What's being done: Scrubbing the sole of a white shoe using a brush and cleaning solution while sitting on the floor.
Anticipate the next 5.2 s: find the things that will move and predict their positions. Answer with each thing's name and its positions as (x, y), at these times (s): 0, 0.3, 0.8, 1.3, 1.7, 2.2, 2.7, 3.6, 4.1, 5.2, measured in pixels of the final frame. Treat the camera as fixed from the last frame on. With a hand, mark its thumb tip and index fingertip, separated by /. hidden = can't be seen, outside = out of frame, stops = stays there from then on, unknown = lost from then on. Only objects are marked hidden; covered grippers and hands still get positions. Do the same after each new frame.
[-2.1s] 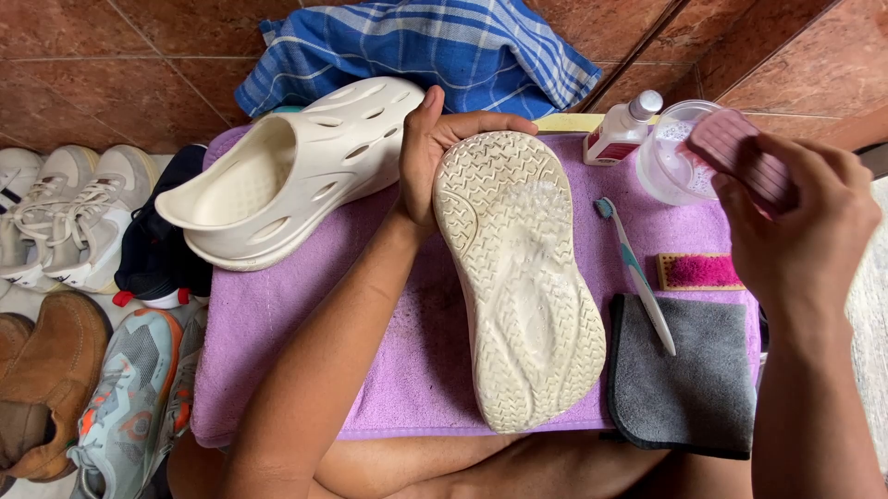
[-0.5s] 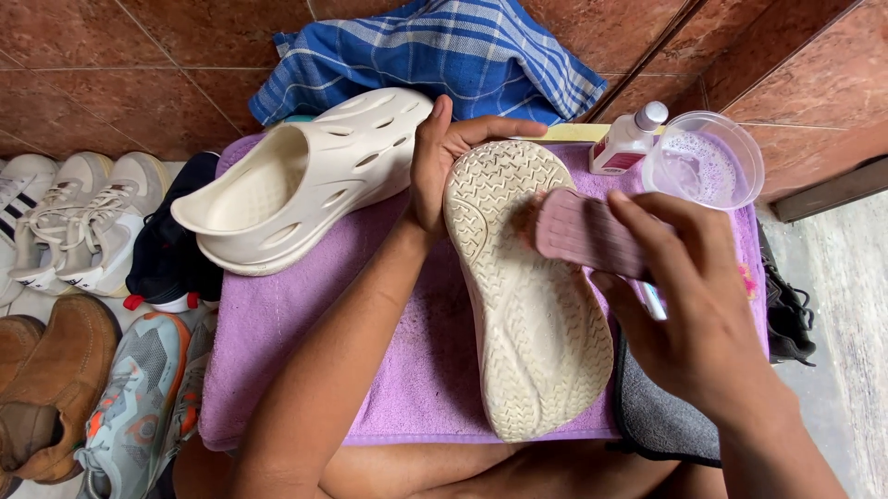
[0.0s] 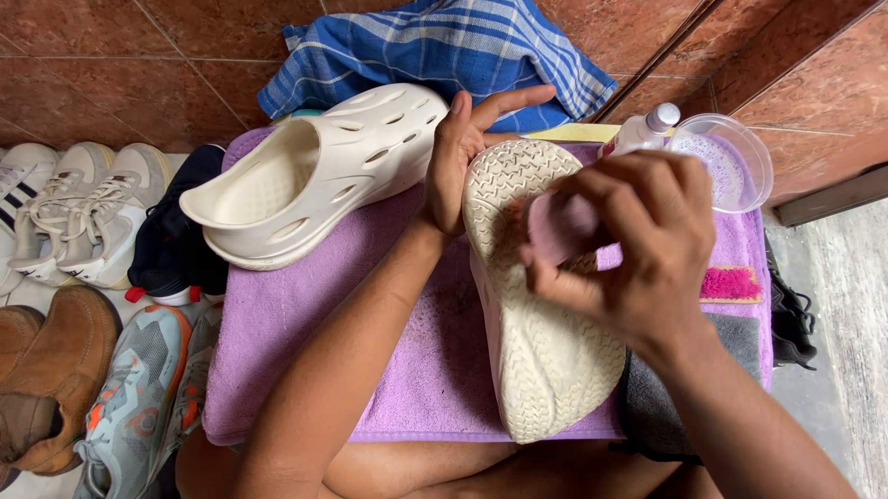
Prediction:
white foam clog shoe: (536, 294) (539, 293) (542, 288) (540, 291) (543, 290) (545, 291) (543, 290) (530, 317) stops
pink scrub brush: (572, 226) (546, 250) (567, 179) (533, 235) (541, 235) (570, 204) (545, 256) (605, 205) (554, 201) (539, 282)
left hand: (462, 95)/(552, 89) (465, 93)/(550, 88) (464, 95)/(545, 82) (467, 97)/(536, 83) (468, 97)/(540, 84) (474, 100)/(543, 85) (471, 96)/(540, 94) (510, 111)/(586, 143) (514, 103)/(587, 104) (514, 106)/(583, 108)
right hand: (516, 253)/(573, 187) (506, 280)/(514, 222) (502, 207)/(540, 145) (496, 276)/(518, 226) (503, 290)/(531, 222) (531, 273)/(563, 184) (508, 295)/(505, 237) (560, 250)/(600, 187) (510, 237)/(538, 181) (508, 318)/(503, 271)

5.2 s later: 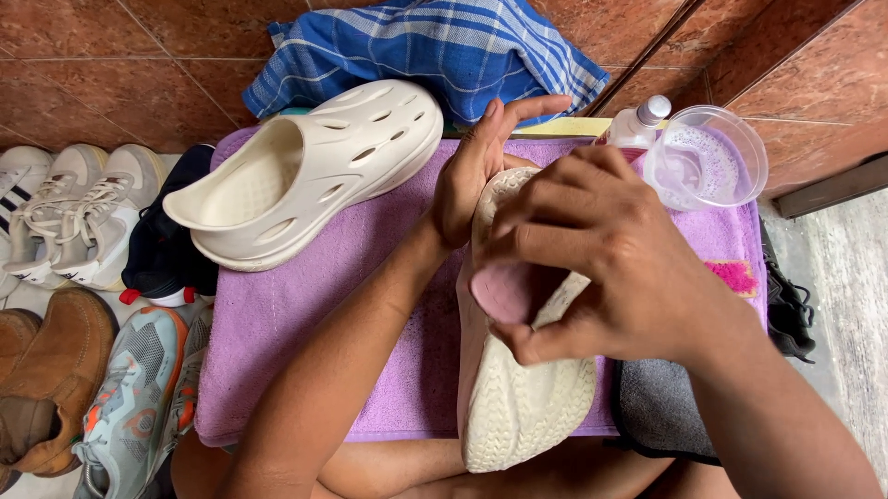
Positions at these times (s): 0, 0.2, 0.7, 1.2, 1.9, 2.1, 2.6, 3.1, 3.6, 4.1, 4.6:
pink scrub brush: (522, 283) (563, 169) (535, 235) (561, 278) (607, 246) (638, 228) (604, 241) (538, 322) (551, 266) (518, 233) (575, 186)
right hand: (491, 320)/(484, 272) (499, 200)/(557, 144) (503, 274)/(508, 216) (534, 333)/(532, 256) (567, 287)/(594, 230) (586, 246)/(625, 207) (560, 262)/(598, 234) (495, 350)/(489, 305) (513, 276)/(517, 257) (457, 261)/(471, 208) (522, 208)/(538, 128)

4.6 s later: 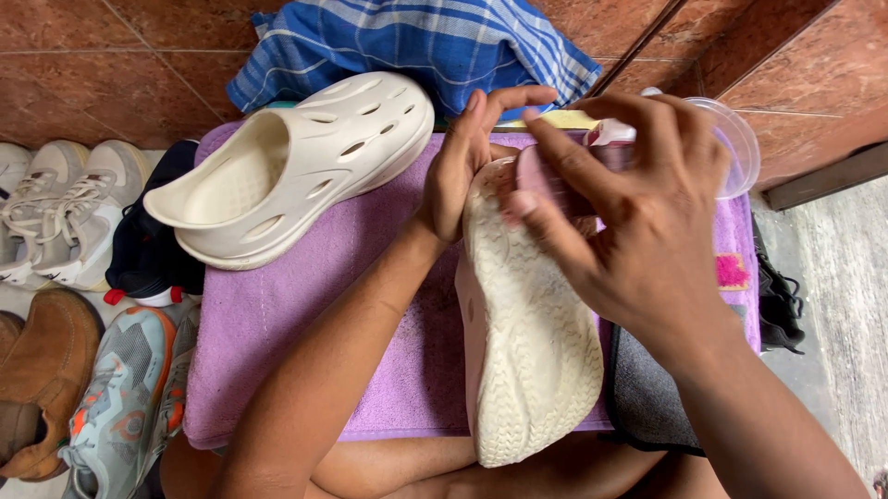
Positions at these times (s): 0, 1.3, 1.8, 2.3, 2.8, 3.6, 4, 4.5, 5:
pink scrub brush: (569, 179) (588, 293) (578, 275) (569, 128) (549, 195) (601, 226) (588, 282) (603, 326) (564, 375)
left hand: (479, 94)/(552, 97) (472, 96)/(552, 95) (477, 99)/(559, 94) (460, 94)/(524, 60) (454, 91)/(520, 62) (469, 98)/(543, 67) (464, 99)/(545, 72) stops
right hand: (515, 201)/(531, 119) (563, 342)/(564, 275) (551, 327)/(562, 251) (510, 142)/(539, 95) (522, 233)/(522, 178) (562, 284)/(598, 199) (561, 324)/(596, 261) (586, 404)/(601, 310) (547, 430)/(551, 373)

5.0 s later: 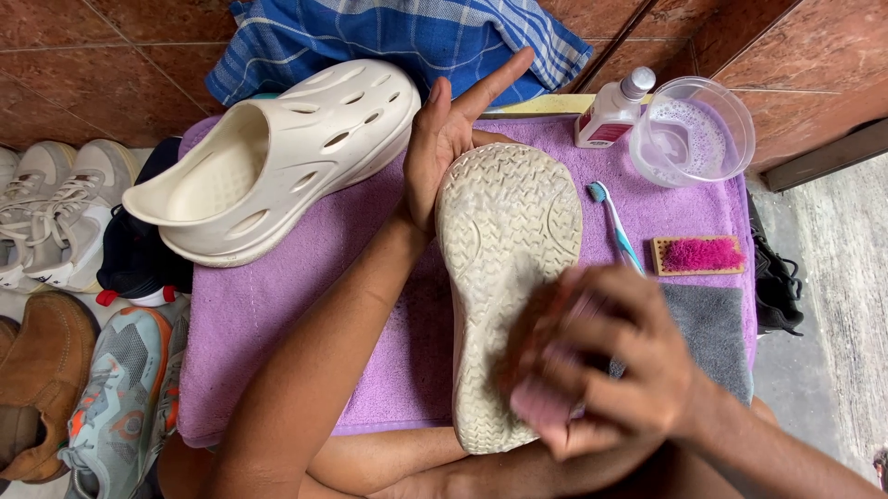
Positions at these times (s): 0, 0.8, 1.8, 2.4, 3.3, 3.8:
pink scrub brush: (555, 365) (503, 375) (508, 296) (526, 273) (509, 317) (565, 197)
right hand: (539, 421)/(542, 363) (483, 458)/(476, 382) (467, 357)/(493, 274) (488, 339)/(515, 248) (470, 370)/(478, 301) (510, 234)/(558, 156)

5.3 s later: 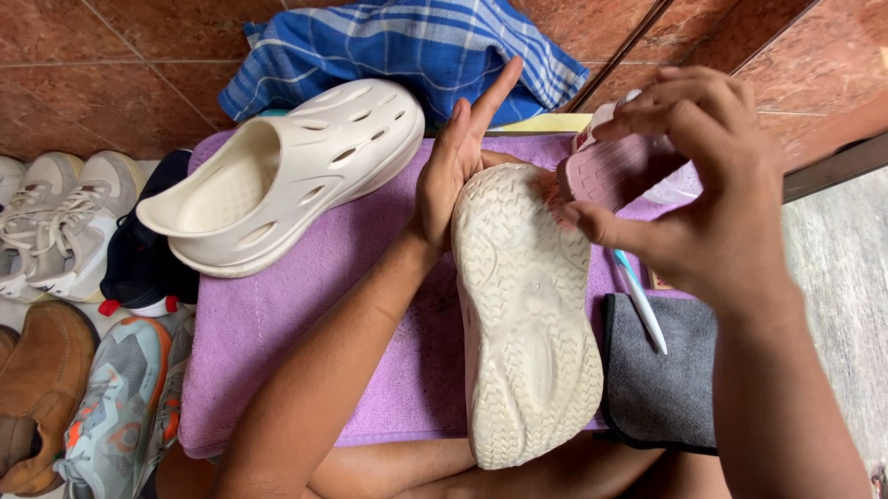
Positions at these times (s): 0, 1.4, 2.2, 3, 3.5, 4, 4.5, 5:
white foam clog shoe: (526, 313) (529, 315) (527, 315) (528, 316) (522, 309) (520, 303) (489, 271) (492, 273)
pink scrub brush: (620, 166) (532, 256) (546, 276) (582, 263) (550, 339) (610, 349) (613, 327) (587, 280)
left hand: (462, 102)/(517, 64) (458, 101)/(520, 61) (460, 101)/(523, 65) (465, 103)/(529, 69) (454, 102)/(523, 75) (449, 97)/(527, 77) (378, 67)/(486, 68) (388, 78)/(486, 122)
right hand: (566, 212)/(610, 133) (494, 309)/(503, 243) (509, 327)/(540, 253) (533, 287)/(592, 234) (505, 389)/(530, 327) (598, 415)/(615, 337) (614, 379)/(634, 299) (533, 298)/(586, 254)

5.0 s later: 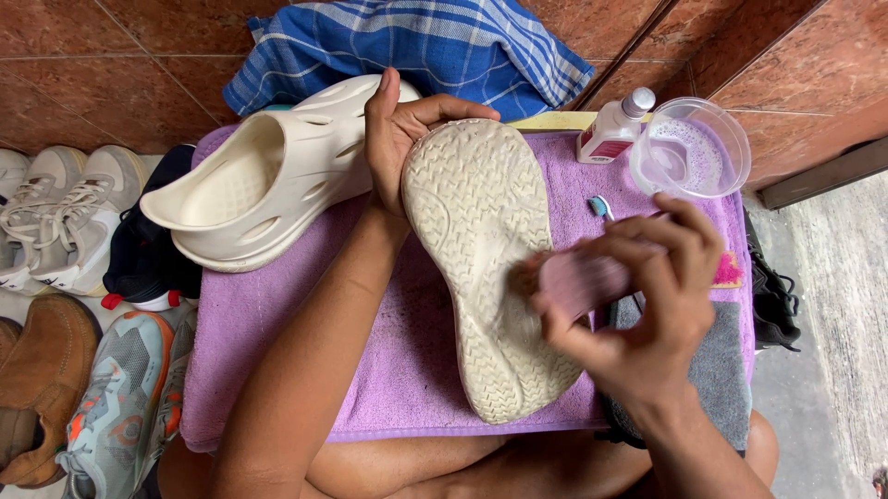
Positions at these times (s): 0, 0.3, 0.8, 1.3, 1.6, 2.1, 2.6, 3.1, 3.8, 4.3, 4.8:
pink scrub brush: (590, 276) (601, 256) (525, 365) (563, 363) (541, 405) (605, 343) (594, 257) (526, 304) (642, 292) (611, 327) (591, 270)
right hand: (535, 294)/(589, 250) (549, 267)/(603, 226) (491, 420)/(505, 367) (524, 412)/(554, 364) (506, 474)/(520, 421) (565, 378)/(625, 320) (537, 277)/(597, 225) (486, 355)/(514, 283) (625, 317)/(653, 256) (574, 372)/(607, 290) (607, 283)/(617, 281)

